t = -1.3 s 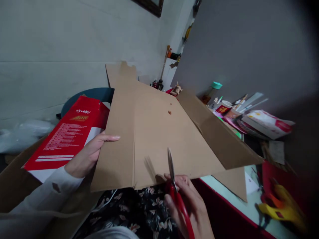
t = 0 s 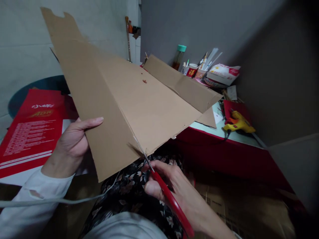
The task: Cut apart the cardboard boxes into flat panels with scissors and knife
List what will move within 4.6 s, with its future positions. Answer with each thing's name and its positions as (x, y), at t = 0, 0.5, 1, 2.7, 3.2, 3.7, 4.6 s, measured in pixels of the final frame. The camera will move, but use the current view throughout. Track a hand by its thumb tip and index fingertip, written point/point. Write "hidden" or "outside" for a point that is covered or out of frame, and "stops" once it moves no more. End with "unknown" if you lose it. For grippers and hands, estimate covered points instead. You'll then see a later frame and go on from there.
flattened brown and red cardboard box: (137, 97) (138, 97) (139, 98) (148, 104) (149, 107) stops
red-handled scissors: (159, 181) (157, 181) (156, 177) (153, 176) (154, 194) (154, 187) (155, 173)
left hand: (106, 122)/(104, 107) (106, 124)/(103, 108) (110, 127)/(108, 115) (118, 134)/(116, 120) (117, 132)/(116, 122) (113, 134)/(114, 127) (113, 144)/(116, 143)
right hand: (138, 181)/(148, 186) (144, 175)/(149, 188) (137, 171)/(152, 185) (136, 176)/(142, 187) (142, 203)/(145, 207) unknown

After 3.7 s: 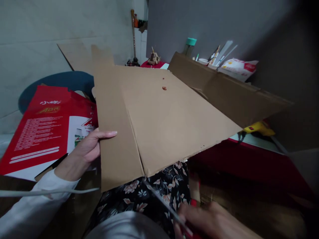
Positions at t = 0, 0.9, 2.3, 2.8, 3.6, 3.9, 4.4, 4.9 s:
flattened brown and red cardboard box: (155, 106) (154, 105) (154, 104) (154, 105) (153, 106) (153, 105) (149, 101) (147, 103)
red-handled scissors: (162, 191) (164, 177) (163, 182) (160, 186) (162, 182) (159, 177) (156, 175) (154, 170)
left hand: (119, 133)/(119, 125) (119, 143)/(122, 141) (123, 145)/(119, 135) (121, 146)/(122, 138) (126, 150)/(127, 140) stops

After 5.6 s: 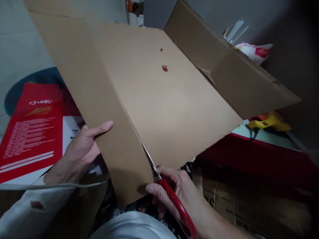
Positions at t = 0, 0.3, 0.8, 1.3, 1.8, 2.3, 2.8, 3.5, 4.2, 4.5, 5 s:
flattened brown and red cardboard box: (154, 88) (163, 85) (168, 76) (161, 93) (161, 88) (162, 85) (161, 91) (162, 101) (169, 97) (174, 81) (179, 83)
red-handled scissors: (164, 185) (178, 199) (169, 184) (174, 186) (169, 170) (168, 170) (168, 170) (171, 176) (172, 182) (177, 184) (190, 206)
left hand: (116, 126)/(113, 116) (119, 122)/(108, 103) (119, 117)/(116, 101) (119, 122)/(119, 113) (122, 125)/(124, 114) (122, 127)/(123, 115) (122, 130)/(123, 117) (122, 134)/(122, 123) (118, 131)/(122, 119) (119, 126)/(120, 111) (124, 119)/(122, 100)
right hand: (141, 191)/(149, 191) (156, 221)/(157, 210) (150, 192)/(156, 189) (150, 176)/(153, 192) (149, 169)/(163, 179) (152, 171)/(167, 179) (151, 164)/(161, 177) (146, 179)/(160, 185) (159, 188)/(155, 188) (173, 213)/(156, 186) (186, 230)/(181, 210)

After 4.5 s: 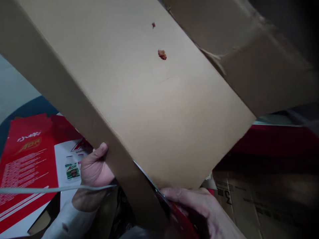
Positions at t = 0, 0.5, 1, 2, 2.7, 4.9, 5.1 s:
flattened brown and red cardboard box: (152, 85) (156, 87) (160, 83) (164, 99) (161, 104) hidden (171, 92)
red-handled scissors: (168, 203) (186, 226) outside (185, 219) (177, 192) (165, 157) (180, 149)
left hand: (106, 145)/(105, 128) (108, 138)/(104, 118) (110, 140)/(103, 117) (113, 143)/(113, 126) (116, 141)/(119, 130) unknown
right hand: outside/(148, 209) outside/(179, 231) outside (160, 232)/(167, 226) (151, 187)/(170, 219) (145, 145)/(151, 165) (164, 132)/(159, 156)

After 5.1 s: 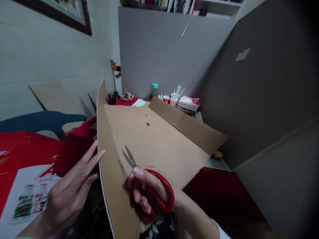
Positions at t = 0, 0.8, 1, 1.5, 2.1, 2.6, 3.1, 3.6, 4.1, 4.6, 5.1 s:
flattened brown and red cardboard box: (146, 138) (153, 132) (152, 129) (152, 131) (150, 129) (150, 129) (153, 127) (158, 126) (163, 126) (164, 124) (164, 128)
red-handled scissors: (145, 181) (178, 151) (182, 152) (198, 175) (179, 203) (181, 205) (183, 208) (184, 204) (191, 210) (194, 206) (190, 199)
left hand: (97, 180)/(104, 156) (132, 164)/(130, 169) (153, 159)/(141, 153) (158, 153)/(148, 150) (163, 145)/(154, 148) (163, 147)/(155, 147) (165, 146)/(156, 145) (164, 138)/(154, 139) (165, 133)/(155, 134) (165, 130)/(156, 130) (168, 135)/(155, 135)
right hand: (134, 166)/(129, 186) (175, 139)/(167, 150) (181, 137)/(172, 147) (183, 172)/(186, 164) (180, 204)/(180, 193) (182, 208)/(182, 204) (185, 213)/(186, 211) (190, 210)/(187, 216) (197, 213)/(194, 214) (198, 205)/(196, 206) (201, 209)/(194, 210)

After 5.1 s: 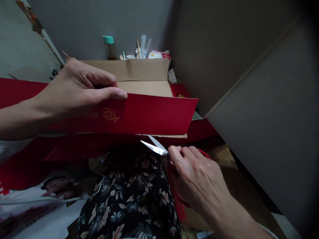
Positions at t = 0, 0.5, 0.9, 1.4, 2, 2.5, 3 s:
flattened brown and red cardboard box: (120, 88) (109, 92) (110, 98) (111, 99) (112, 101) (113, 100) hidden
red-handled scissors: (170, 155) (165, 147) (164, 147) (154, 147) (154, 150) (154, 154) (154, 160)
left hand: (128, 95)/(113, 102) (135, 105)/(120, 110) (135, 111)/(124, 117) (140, 114)/(139, 108) (141, 114)/(147, 108) (140, 114)/(146, 108) unknown
right hand: (181, 160)/(175, 163) (167, 150)/(164, 143) (167, 150)/(165, 144) (158, 151)/(155, 148) (159, 153)/(158, 154) (159, 157)/(158, 160) (156, 160)/(158, 163)

